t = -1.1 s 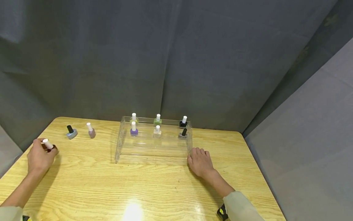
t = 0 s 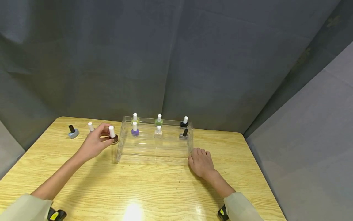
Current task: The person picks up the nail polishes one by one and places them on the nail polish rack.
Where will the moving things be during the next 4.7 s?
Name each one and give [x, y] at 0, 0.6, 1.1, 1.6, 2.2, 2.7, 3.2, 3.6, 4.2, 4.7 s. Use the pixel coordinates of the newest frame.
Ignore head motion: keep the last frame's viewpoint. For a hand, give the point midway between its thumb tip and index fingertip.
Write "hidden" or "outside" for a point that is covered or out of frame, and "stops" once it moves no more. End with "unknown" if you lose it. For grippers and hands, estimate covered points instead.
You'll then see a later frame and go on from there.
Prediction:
dark brown nail polish with white cap: [113, 136] [131, 139] stops
mauve nail polish with white cap: [92, 130] [92, 130] [92, 130] [92, 130] [92, 130] [92, 130] [92, 130] [93, 131] [95, 132] [109, 127]
left hand: [120, 133] [138, 137] [139, 139] [138, 140] [107, 128] [96, 127] [100, 127] [103, 131] [104, 132] [119, 128]

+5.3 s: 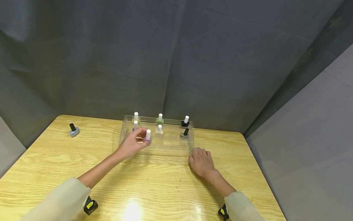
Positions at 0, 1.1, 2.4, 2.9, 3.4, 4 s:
mauve nail polish with white cap: [148, 138] [158, 142] stops
left hand: [155, 137] [165, 143] [83, 128] [77, 128] [81, 128] [83, 128]

